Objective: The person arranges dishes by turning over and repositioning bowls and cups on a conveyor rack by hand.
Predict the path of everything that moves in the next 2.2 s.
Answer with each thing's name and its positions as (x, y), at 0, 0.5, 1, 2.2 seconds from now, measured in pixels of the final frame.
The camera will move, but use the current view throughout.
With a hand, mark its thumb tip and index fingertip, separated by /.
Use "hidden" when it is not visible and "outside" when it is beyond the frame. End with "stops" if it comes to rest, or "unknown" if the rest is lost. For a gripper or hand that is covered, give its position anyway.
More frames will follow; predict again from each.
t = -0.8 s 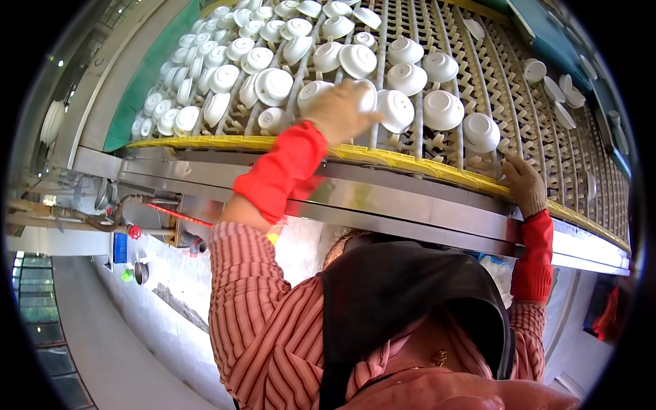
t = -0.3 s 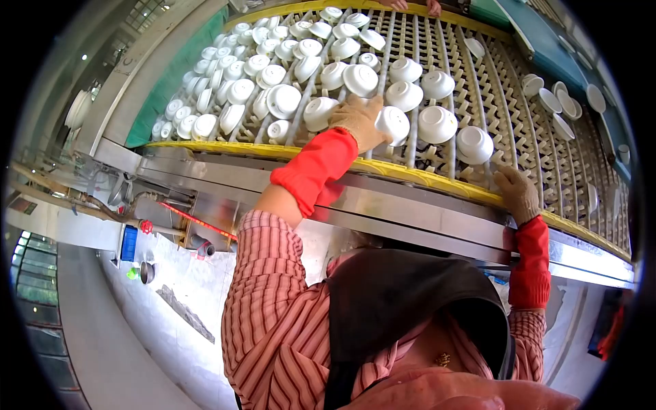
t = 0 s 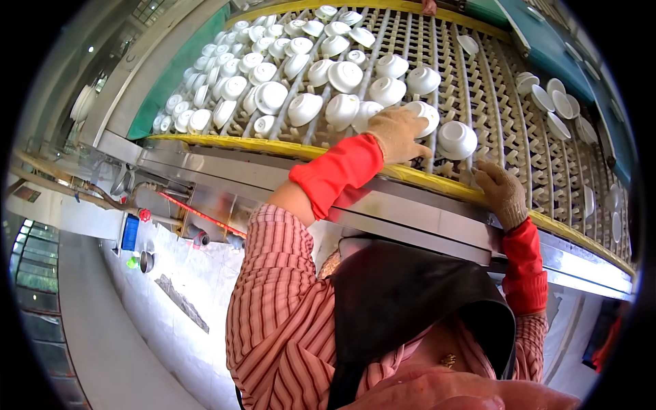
white bowl: (421, 117) (421, 113) (433, 113) (477, 108)
white bowl: (558, 126) (564, 121) (527, 102) (468, 74)
left hand: (425, 150)/(420, 123) (423, 148)/(424, 122) (458, 133)/(454, 97) (485, 99)/(477, 102)
right hand: (481, 174)/(481, 166) (560, 127)/(574, 124) (527, 99)/(528, 104) (497, 70)/(493, 75)

